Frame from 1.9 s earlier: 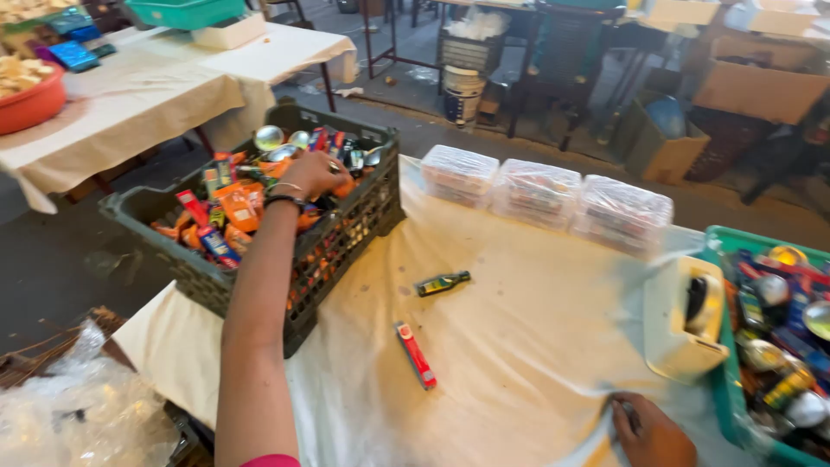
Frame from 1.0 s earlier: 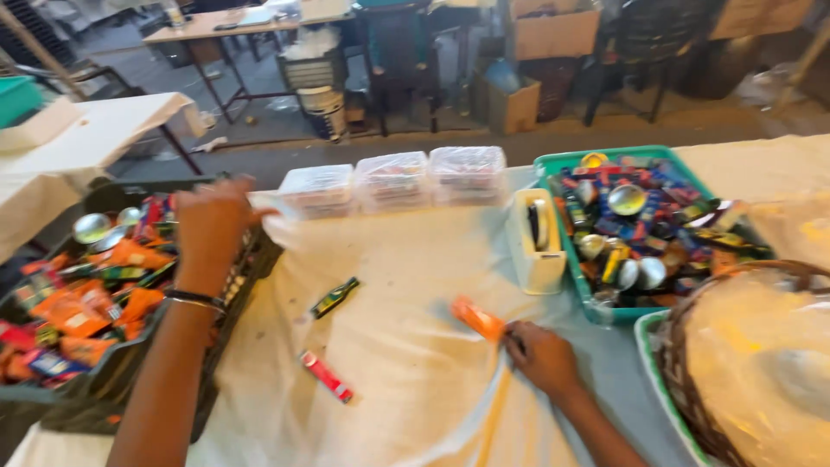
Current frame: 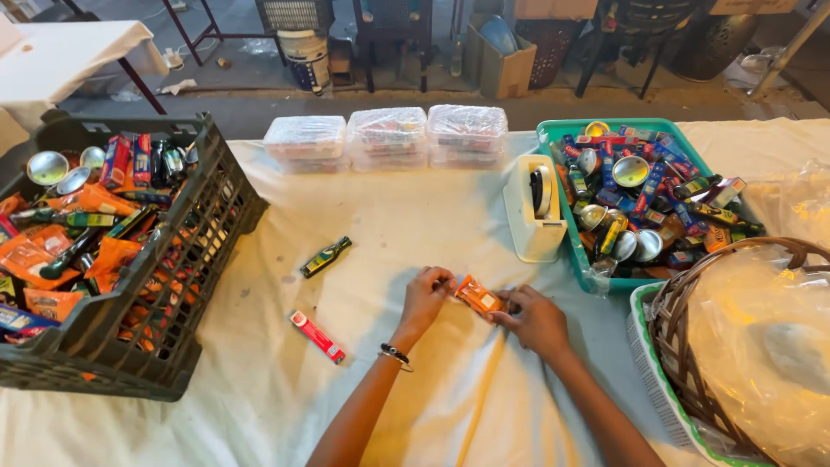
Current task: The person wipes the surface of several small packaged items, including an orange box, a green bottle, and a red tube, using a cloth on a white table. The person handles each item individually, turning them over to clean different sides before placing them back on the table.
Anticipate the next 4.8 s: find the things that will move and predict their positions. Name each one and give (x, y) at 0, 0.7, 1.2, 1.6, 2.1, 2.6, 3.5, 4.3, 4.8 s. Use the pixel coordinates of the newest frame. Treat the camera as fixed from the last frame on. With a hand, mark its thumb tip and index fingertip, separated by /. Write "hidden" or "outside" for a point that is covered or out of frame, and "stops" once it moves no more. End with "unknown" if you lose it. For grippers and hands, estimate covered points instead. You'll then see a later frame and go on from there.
small orange packet: (479, 297) (450, 267) (450, 285) (455, 285) (452, 285) (448, 286) (451, 285) (458, 285) (450, 286)
flat folded brown wiping pad: (510, 306) (495, 260) (512, 269) (493, 288) (449, 316) (480, 302) (476, 290) (479, 283) (458, 268)
left hand: (452, 284)/(450, 280) (635, 454)/(639, 435) (443, 311)/(443, 281) (442, 316)/(440, 287) (437, 317)/(436, 302) (440, 318)/(445, 286) (445, 321)/(450, 293) (440, 317)/(443, 286) (446, 323)/(448, 297)
right hand: (492, 315)/(500, 293) (472, 265)/(472, 262) (490, 270)/(484, 260) (494, 285)/(484, 272) (448, 305)/(437, 277) (481, 300)/(463, 275) (478, 287)/(466, 263) (489, 284)/(473, 267) (464, 290)/(453, 267)

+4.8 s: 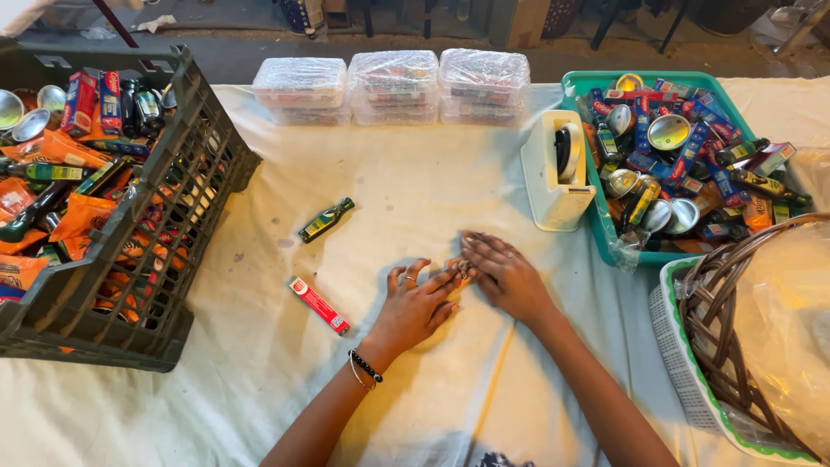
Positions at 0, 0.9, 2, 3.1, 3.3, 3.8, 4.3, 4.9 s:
small orange packet: (464, 271) (459, 274) (467, 269) (457, 269) (463, 270) (472, 264) (481, 258) (475, 263)
flat folded brown wiping pad: (469, 249) (461, 255) (482, 242) (469, 246) (479, 245) (461, 256) (470, 267) (499, 278)
right hand: (475, 272)/(464, 248) (474, 280)/(458, 254) (498, 270)/(484, 249) (485, 279)/(469, 257) (486, 282)/(478, 249) (468, 287)/(456, 268) (487, 295)/(470, 291) (535, 242)/(525, 239)

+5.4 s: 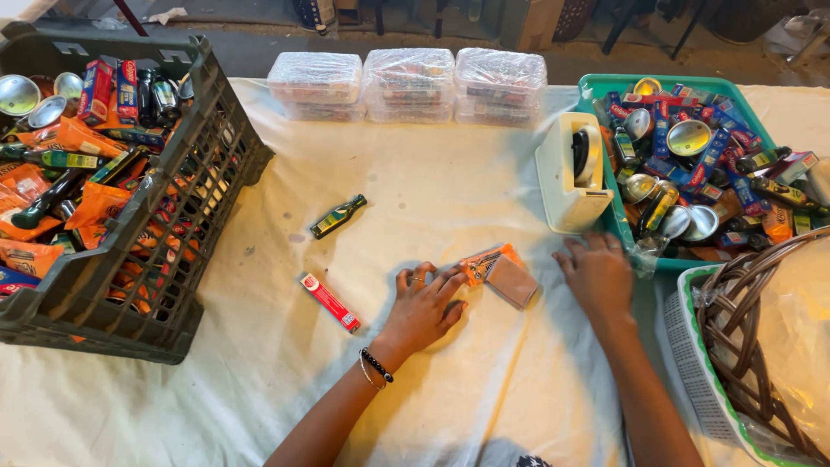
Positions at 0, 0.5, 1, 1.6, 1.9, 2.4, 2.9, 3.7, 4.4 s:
small orange packet: (486, 263) (489, 264) (498, 255) (481, 271) (483, 268) (487, 264) (498, 267) (502, 270) (503, 277)
flat folded brown wiping pad: (512, 282) (527, 253) (486, 256) (504, 263) (480, 259) (509, 247) (521, 256) (483, 284) (527, 254)
crumpled brown cloth: (578, 281) (608, 283) stops
left hand: (460, 305)/(461, 276) (463, 304)/(465, 273) (464, 306)/(468, 276) (466, 308)/(470, 276) (464, 307)/(471, 278) (465, 307)/(468, 274) (467, 313)/(480, 292) (473, 319)/(478, 303) (469, 316)/(487, 291)
right hand: (556, 253)/(569, 246) (522, 252)/(528, 244) (494, 283)/(475, 262) (519, 262)/(515, 243) (483, 292)/(471, 260) (513, 269)/(504, 239) (525, 266)/(519, 250) (485, 306)/(476, 281) (533, 257)/(531, 245)

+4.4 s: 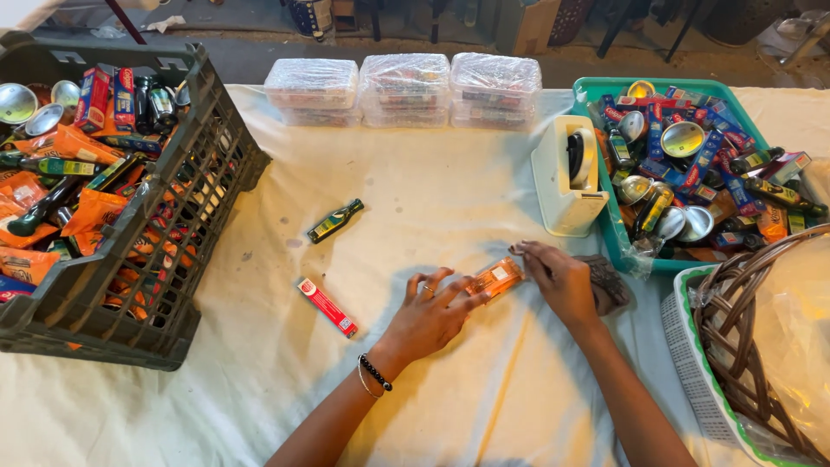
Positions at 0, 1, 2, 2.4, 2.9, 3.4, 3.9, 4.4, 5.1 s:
small orange packet: (497, 278) (477, 283) (477, 289) (470, 299) (469, 293) (472, 287) (479, 284) (479, 270) (466, 283)
flat folded brown wiping pad: (520, 254) (477, 274) (485, 273) (471, 284) (471, 276) (487, 270) (499, 263) (465, 274) (490, 277)
left hand: (463, 317)/(481, 292) (467, 320)/(472, 288) (463, 307)/(472, 294) (462, 307)/(461, 308) (463, 307)/(463, 309) (460, 306)/(458, 307) (456, 303)/(460, 290) (459, 299)/(466, 292) (443, 296)/(452, 280)
right hand: (526, 258)/(524, 246) (487, 295)/(480, 279) (495, 287)/(492, 274) (486, 305)/(472, 289) (484, 296)/(473, 281) (499, 288)/(487, 272) (512, 271)/(510, 256) (483, 302)/(469, 288) (494, 289)/(489, 275)

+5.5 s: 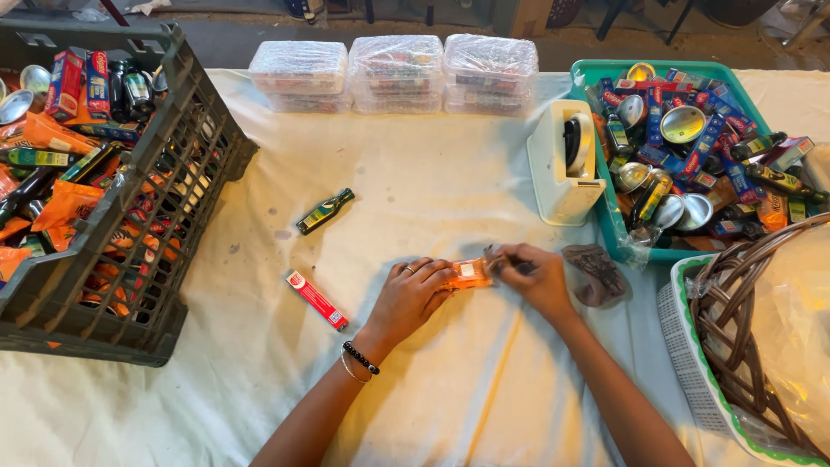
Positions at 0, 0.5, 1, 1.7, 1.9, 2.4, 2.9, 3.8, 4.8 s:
small orange packet: (469, 274) (457, 280) (472, 272) (474, 264) (464, 269) (471, 267) (468, 268) (464, 269) (485, 259)
flat folded brown wiping pad: (501, 259) (469, 260) (501, 246) (502, 236) (485, 247) (498, 243) (464, 256) (488, 251) (465, 267)
left hand: (450, 294)/(451, 273) (449, 302)/(448, 287) (446, 302)/(447, 293) (452, 299)/(462, 279) (451, 300)/(461, 279) (449, 298)/(460, 282) (448, 300)/(455, 288) (450, 297)/(462, 281) (447, 298)/(452, 289)
right hand: (505, 266)/(502, 252) (480, 290)/(460, 269) (513, 259)/(497, 241) (479, 292)/(498, 232) (463, 306)/(478, 245) (475, 292)/(485, 238) (459, 305)/(458, 255) (472, 284)/(480, 245) (462, 293)/(459, 271)

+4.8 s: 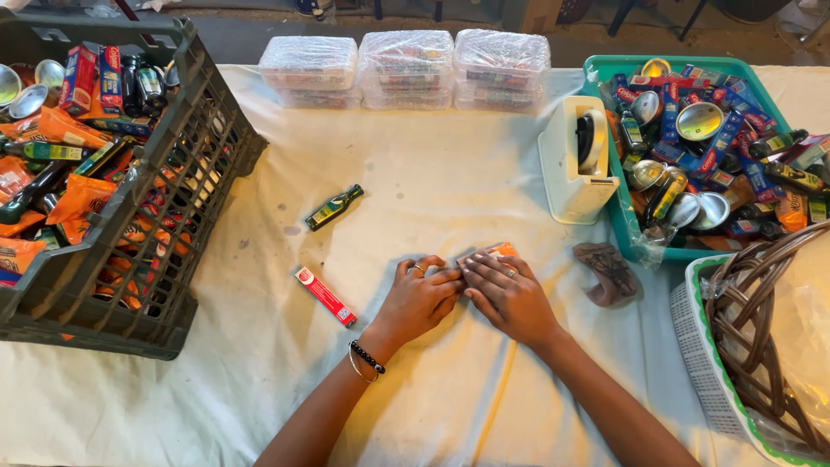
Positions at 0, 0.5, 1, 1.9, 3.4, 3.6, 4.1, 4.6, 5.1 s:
small orange packet: (493, 257) (480, 263) (496, 257) hidden (488, 274) (486, 274) (499, 259) (499, 258) (491, 259)
flat folded brown wiping pad: (472, 265) (484, 254) (470, 264) (472, 253) (517, 259) (517, 259) (533, 240) (539, 239) (514, 241)
left hand: (454, 296)/(459, 287) (456, 295)/(468, 280) (454, 296)/(461, 285) (454, 294)/(460, 282) (459, 297)/(465, 271) (457, 295)/(460, 269) (454, 295)/(463, 265) (468, 309)/(471, 269) (471, 317)/(472, 278)
right hand: (469, 291)/(466, 269) (483, 274)/(482, 254) (473, 290)/(465, 270) (474, 285)/(465, 256) (507, 271)/(507, 247) (507, 277)/(505, 246) (543, 247)/(535, 224) (547, 235)/(540, 225) (520, 255)/(519, 233)

